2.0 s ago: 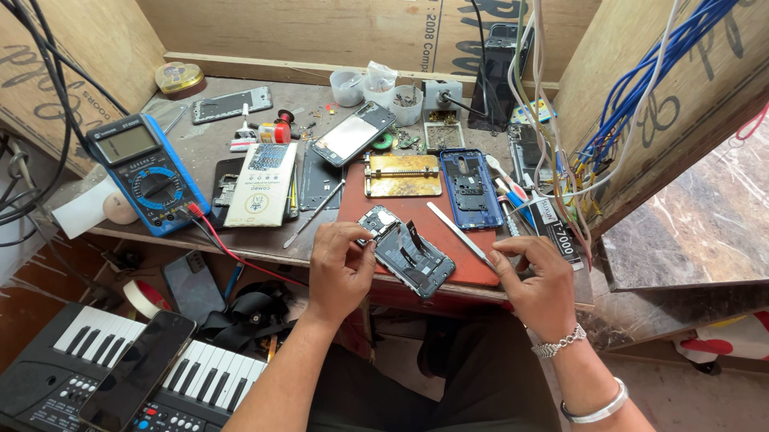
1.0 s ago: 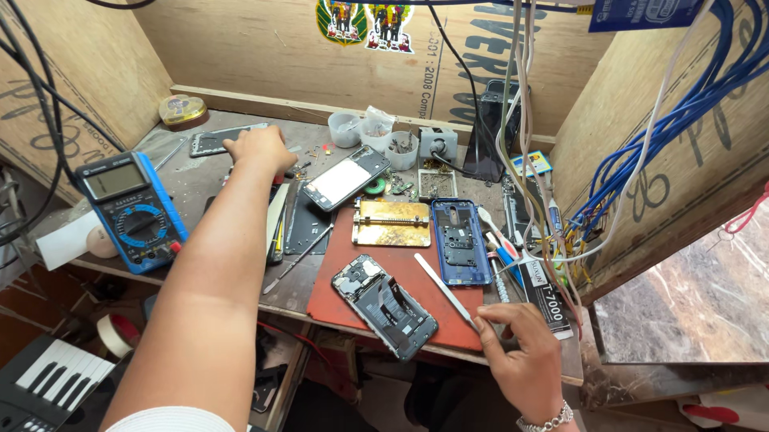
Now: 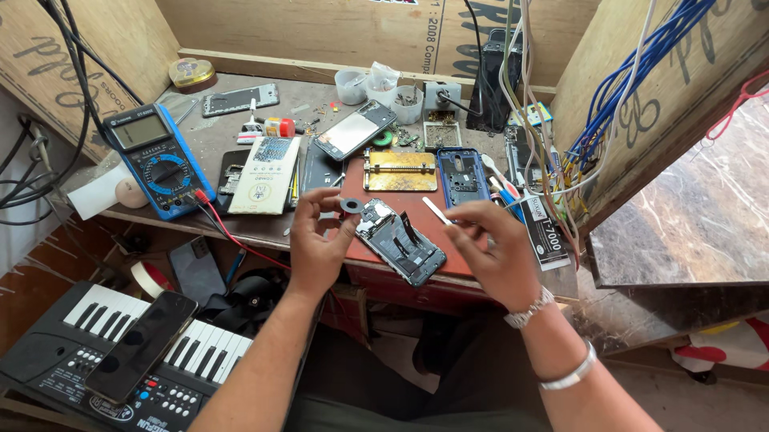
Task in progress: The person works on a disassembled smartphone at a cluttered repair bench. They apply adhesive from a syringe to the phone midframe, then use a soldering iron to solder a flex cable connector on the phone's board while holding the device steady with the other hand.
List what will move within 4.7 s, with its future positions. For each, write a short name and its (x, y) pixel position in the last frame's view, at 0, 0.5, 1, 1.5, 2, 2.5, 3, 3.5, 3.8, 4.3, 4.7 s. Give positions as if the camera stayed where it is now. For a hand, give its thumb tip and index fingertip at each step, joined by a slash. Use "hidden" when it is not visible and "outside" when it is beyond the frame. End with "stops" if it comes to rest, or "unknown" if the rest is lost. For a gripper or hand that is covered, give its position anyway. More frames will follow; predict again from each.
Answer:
small solder wire spool: (350, 206) (356, 222) (351, 220) (354, 220) (343, 216) (342, 221) (335, 224) stops
left hand: (358, 217)/(337, 194) (363, 234)/(347, 211) (360, 231)/(345, 207) (362, 234)/(348, 211) (351, 226)/(348, 200) (351, 234)/(353, 202) (358, 228)/(349, 212) stops
right hand: (449, 232)/(452, 217) (371, 232)/(372, 211) (374, 223)/(379, 217) (371, 226)/(374, 217) (375, 222)/(378, 216) (373, 224)/(375, 218) (372, 228)/(374, 224) (422, 228)/(434, 222) (420, 253)/(436, 230) (402, 280)/(425, 229) (420, 267)/(433, 215)

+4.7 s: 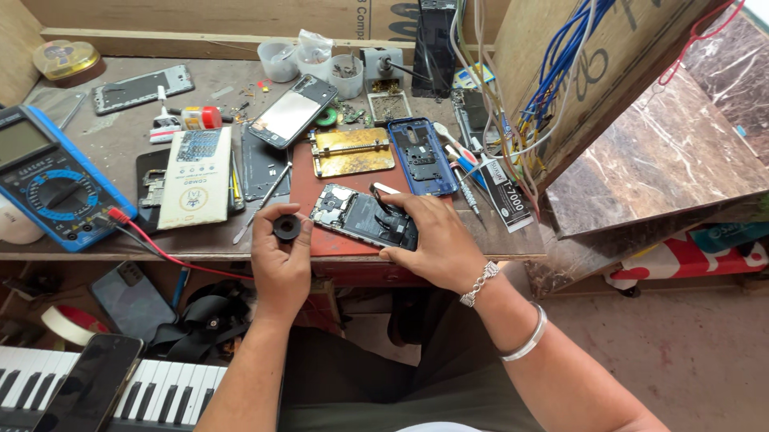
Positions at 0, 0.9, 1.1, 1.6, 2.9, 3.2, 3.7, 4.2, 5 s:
small solder wire spool: (286, 227) (290, 229) (291, 230) (294, 229) (295, 229) (293, 228) (293, 228) (290, 227) (265, 195)
flux paste syringe: hidden hidden hidden hidden (422, 105) (418, 96) (417, 94) (444, 129) (460, 206)
left hand: (309, 223)/(296, 209) (313, 225)/(298, 211) (314, 226)/(300, 212) (316, 224)/(304, 213) (315, 223)/(305, 212) (315, 223)/(304, 212) (314, 223)/(304, 212) (311, 223)/(301, 209) (290, 188)/(275, 194)
right hand: (384, 255)/(388, 198) (551, 213)/(549, 200) (519, 207)/(519, 196) (444, 105)/(448, 106) (421, 105)/(428, 99) (417, 100)/(427, 91) (417, 95)/(424, 86) (443, 117)/(447, 111) (488, 239)/(466, 196)

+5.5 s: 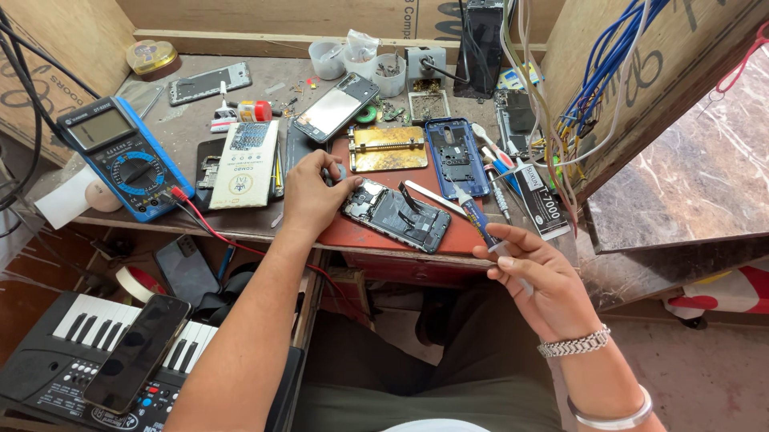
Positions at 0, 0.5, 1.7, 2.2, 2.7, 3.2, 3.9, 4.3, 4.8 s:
disassembled phone with flex cables: (395, 216) (395, 216) (381, 156) (371, 158) (384, 157) (392, 162) (398, 163) stops
flux paste syringe: (487, 234) (508, 233) (546, 246) (534, 231) (490, 199) (475, 177) stops
left hand: (358, 180)/(331, 179) (370, 227)/(403, 164) (412, 160)/(370, 134) (373, 187)/(352, 144) (381, 195)/(364, 150) (383, 203)/(367, 146) (386, 205)/(375, 149) stops
right hand: (507, 261)/(490, 231) (526, 273)/(512, 234) (557, 249)/(546, 229) (555, 225)/(542, 215) (492, 194)/(551, 157) (476, 171)/(542, 145) (469, 176)/(538, 151) stops

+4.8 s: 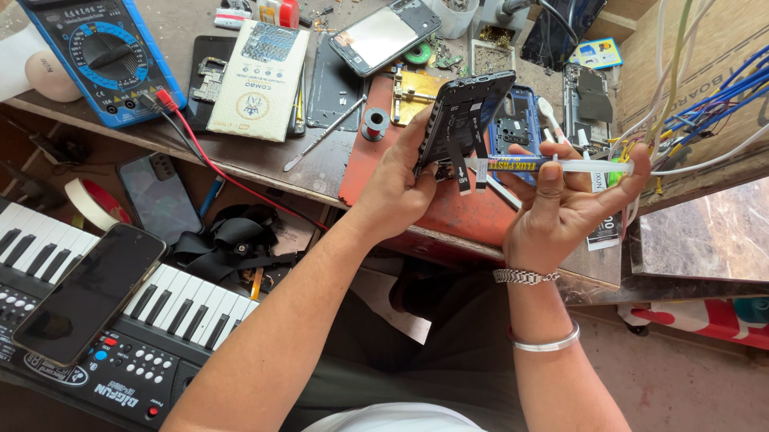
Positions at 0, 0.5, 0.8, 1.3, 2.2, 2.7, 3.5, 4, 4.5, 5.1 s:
disassembled phone with flex cables: (463, 126) (462, 127) (462, 127) (464, 128) (459, 131) (426, 132) (436, 128) (447, 124) (453, 127) (458, 127)
left hand: (431, 172)/(439, 102) (430, 173)/(439, 105) (431, 175)/(437, 104) (432, 174)/(439, 106) (430, 177)/(436, 114) (415, 167)/(412, 116) (422, 165)/(433, 115) (427, 167)/(438, 110) (430, 168)/(444, 112) (431, 168)/(444, 108)
right hand: (556, 165)/(639, 156) (555, 167)/(635, 155) (556, 164)/(638, 154) (557, 166)/(638, 154) (548, 166)/(628, 152) (557, 163)/(638, 148) (545, 158)/(627, 137) (534, 146)/(632, 125) (530, 149)/(628, 133) (533, 149)/(624, 140)

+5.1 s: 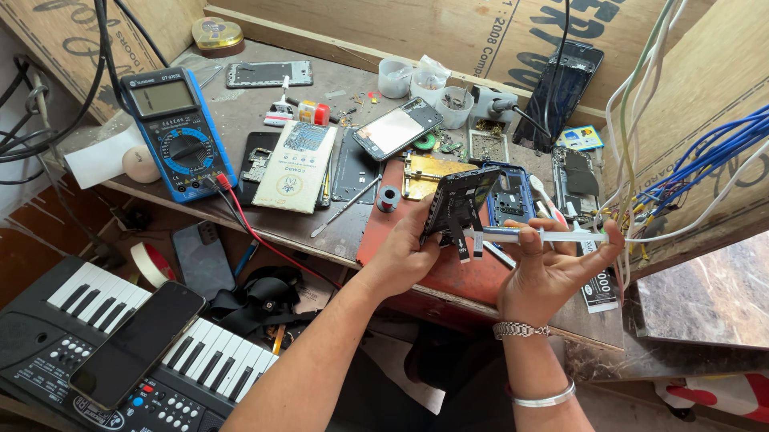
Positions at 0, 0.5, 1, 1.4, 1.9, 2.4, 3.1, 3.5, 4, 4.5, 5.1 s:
disassembled phone with flex cables: (460, 206) (460, 208) (460, 207) (461, 206) (460, 208) (458, 207) (441, 202) stops
flux paste syringe: (537, 235) (538, 238) (535, 238) (536, 238) (533, 238) (534, 240) (686, 374) (616, 337) (611, 300) (599, 269) (598, 273)
black T-7000 glue tube: (598, 281) (598, 281) (598, 281) (598, 281) (598, 281) (598, 281) (598, 281) (598, 281) (598, 281) (593, 266) (578, 277)
right hand: (523, 227)/(602, 220) (526, 229)/(609, 220) (523, 227)/(603, 223) (526, 227)/(609, 225) (524, 228)/(605, 225) (528, 229)/(611, 228) (613, 359)/(645, 361) (590, 347)/(580, 333) (594, 319)/(577, 301) (578, 287)/(566, 262) (592, 291)/(572, 264)

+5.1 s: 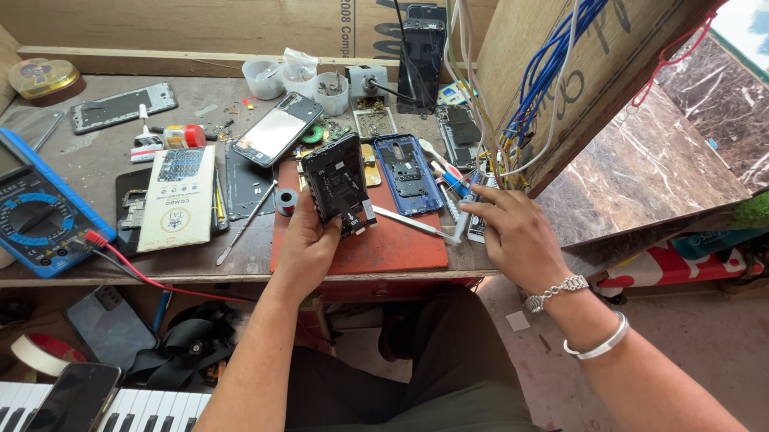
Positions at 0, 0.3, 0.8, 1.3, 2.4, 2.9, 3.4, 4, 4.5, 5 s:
disassembled phone with flex cables: (338, 184) (333, 184) (323, 185) stops
soldering iron with blue-grey handle: hidden hidden hidden hidden (425, 94) (401, 206) stops
left hand: (338, 222)/(329, 177) (336, 218)/(323, 172) (322, 218)/(319, 181) (325, 210)/(323, 173) (323, 216)/(323, 179) (319, 213)/(319, 176) (322, 216)/(302, 155) (319, 215)/(304, 155) (320, 216)/(306, 157) (316, 208)/(317, 170)
right hand: (488, 225)/(465, 207) (467, 242)/(455, 229) (424, 246)/(415, 232) (381, 182)/(367, 157) (415, 94)/(402, 73) (382, 206)/(383, 176) stops

